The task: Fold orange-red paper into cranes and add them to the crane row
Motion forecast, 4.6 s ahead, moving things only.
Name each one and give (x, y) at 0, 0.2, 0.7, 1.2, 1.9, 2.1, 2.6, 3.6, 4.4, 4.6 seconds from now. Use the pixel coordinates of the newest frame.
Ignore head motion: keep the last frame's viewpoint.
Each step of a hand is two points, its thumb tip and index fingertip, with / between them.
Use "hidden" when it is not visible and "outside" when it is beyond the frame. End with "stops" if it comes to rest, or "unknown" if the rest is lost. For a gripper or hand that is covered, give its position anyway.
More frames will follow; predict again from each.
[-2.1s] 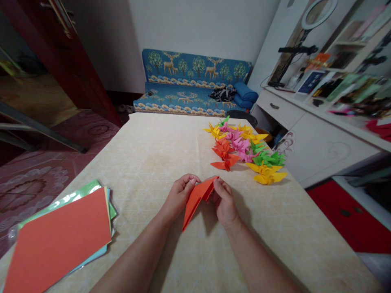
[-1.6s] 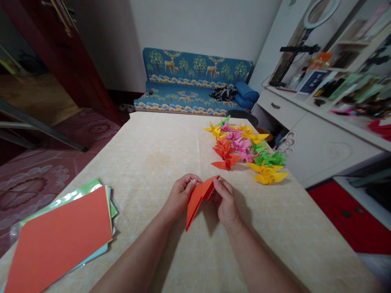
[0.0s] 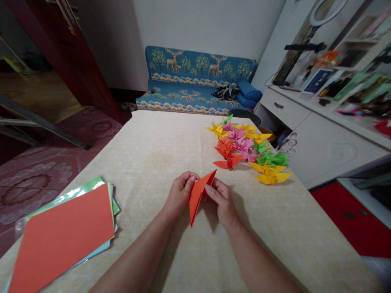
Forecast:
partly folded orange-red paper: (199, 193) (199, 193) (199, 193) (200, 188) (196, 189) (204, 182) (204, 184) (205, 188) (206, 186) (207, 185)
left hand: (198, 177)/(200, 182) (198, 177)/(199, 182) (198, 176)/(199, 181) (200, 177)/(198, 171) (204, 185)/(206, 177) (205, 186)/(206, 182) (198, 186)/(203, 178) (200, 190)/(204, 181) (202, 196)/(206, 179) (202, 198)/(207, 178)
right hand: (207, 186)/(202, 185) (206, 186)/(201, 185) (204, 189)/(200, 187) (193, 194)/(197, 179) (196, 189)/(193, 188) (205, 183)/(201, 185) (209, 182)/(208, 185) (209, 183)/(206, 182) (213, 180)/(212, 179) (214, 180)/(213, 179)

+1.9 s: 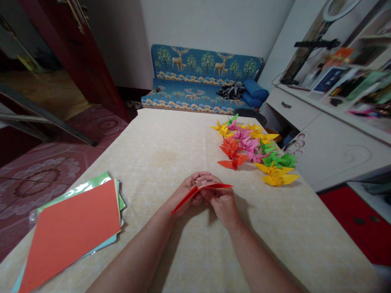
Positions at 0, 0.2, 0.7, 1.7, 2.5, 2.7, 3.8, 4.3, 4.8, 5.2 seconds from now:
partly folded orange-red paper: (201, 188) (209, 181) (209, 183) (210, 187) (211, 185) (212, 185) (211, 175) (208, 175) (207, 176) (208, 179)
left hand: (209, 184)/(211, 176) (210, 185)/(211, 181) (203, 185)/(208, 177) (206, 189)/(209, 180) (207, 195)/(211, 178) (207, 196)/(212, 177) (200, 176)/(197, 174) (199, 177)/(199, 173) (197, 177)/(198, 177) (198, 179)/(200, 179)
right hand: (201, 188)/(198, 186) (210, 182)/(206, 184) (214, 181)/(213, 184) (214, 183)/(211, 181) (218, 180)/(217, 179) (219, 179)/(218, 178) (215, 179)/(218, 179) (212, 182)/(218, 181) stops

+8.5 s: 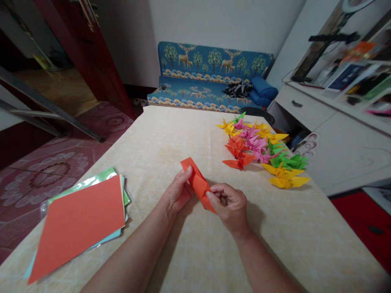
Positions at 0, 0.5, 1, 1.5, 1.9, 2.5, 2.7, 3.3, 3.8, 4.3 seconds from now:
partly folded orange-red paper: (200, 185) (203, 182) (199, 174) (209, 170) (205, 170) (202, 174) (200, 174) (199, 191) (199, 176) (201, 169)
left hand: (193, 167)/(196, 173) (194, 168)/(192, 169) (191, 171)/(184, 160) (182, 161)/(186, 157) (199, 171)/(193, 159) (197, 170)/(195, 166) (195, 170)/(195, 167) (201, 181)/(202, 174) (196, 174)/(196, 169) (196, 173)/(195, 166)
right hand: (209, 195)/(209, 196) (216, 187)/(220, 176) (218, 187)/(216, 185) (225, 187)/(216, 186) (219, 190)/(206, 188) (218, 191)/(205, 187) (221, 192)/(205, 187) (219, 187)/(207, 182) (212, 192)/(203, 185) (219, 187)/(211, 178)

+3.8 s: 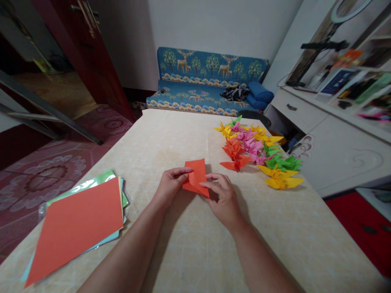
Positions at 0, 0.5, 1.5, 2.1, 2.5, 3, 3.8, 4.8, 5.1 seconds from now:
left hand: (193, 175)/(194, 171) (193, 174)/(193, 168) (196, 196)/(205, 190) (195, 194)/(201, 196) (198, 198)/(207, 191) (206, 199)/(214, 188) (203, 204)/(209, 192) (194, 207)/(201, 207) (189, 201)/(193, 202)
right hand: (210, 193)/(200, 186) (216, 188)/(208, 180) (215, 183)/(214, 182) (216, 180)/(214, 179) (216, 179)/(213, 180) (216, 179)/(213, 180) (232, 184)/(231, 186) (204, 176)/(203, 163) (207, 185)/(210, 176)

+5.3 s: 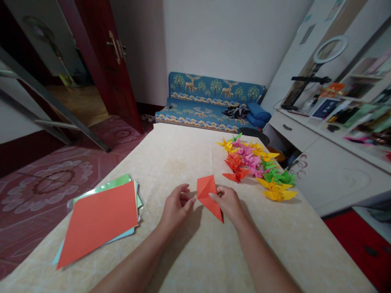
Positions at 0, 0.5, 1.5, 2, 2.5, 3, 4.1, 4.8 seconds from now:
partly folded orange-red paper: (208, 195) (206, 192) (203, 192) (201, 192) (201, 195) (196, 197) (193, 202) (190, 213)
left hand: (194, 199)/(191, 188) (199, 198)/(198, 195) (187, 194)/(192, 197) (185, 196)/(192, 196) (187, 194)/(192, 192) (188, 193)/(190, 191) (188, 193)/(189, 191) (192, 198)/(189, 196)
right hand: (211, 194)/(215, 198) (205, 194)/(206, 195) (222, 202)/(215, 207) (224, 204)/(216, 207) (223, 204)/(213, 204) (215, 198)/(210, 194) (208, 209)/(200, 210) (200, 216)/(198, 213)

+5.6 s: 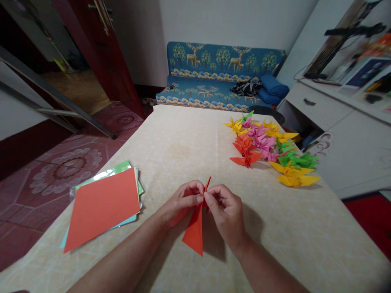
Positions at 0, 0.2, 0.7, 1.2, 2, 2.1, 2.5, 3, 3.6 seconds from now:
partly folded orange-red paper: (196, 223) (192, 222) (198, 222) (205, 221) (209, 220) (207, 219) (215, 204) (212, 175) (211, 182)
left hand: (205, 199)/(203, 195) (201, 195)/(202, 194) (202, 195)/(201, 195) (203, 194)/(204, 199) (203, 191)/(205, 201) (202, 191)/(204, 199) (199, 193)/(206, 184) (200, 184)/(200, 188) (202, 187)/(198, 194)
right hand: (206, 195)/(206, 200) (206, 194)/(207, 200) (208, 193)/(207, 192) (206, 194)/(205, 193) (207, 194)/(207, 192) (208, 193)/(208, 191) (216, 186)/(216, 183) (206, 193)/(205, 190) (214, 185)/(211, 183)

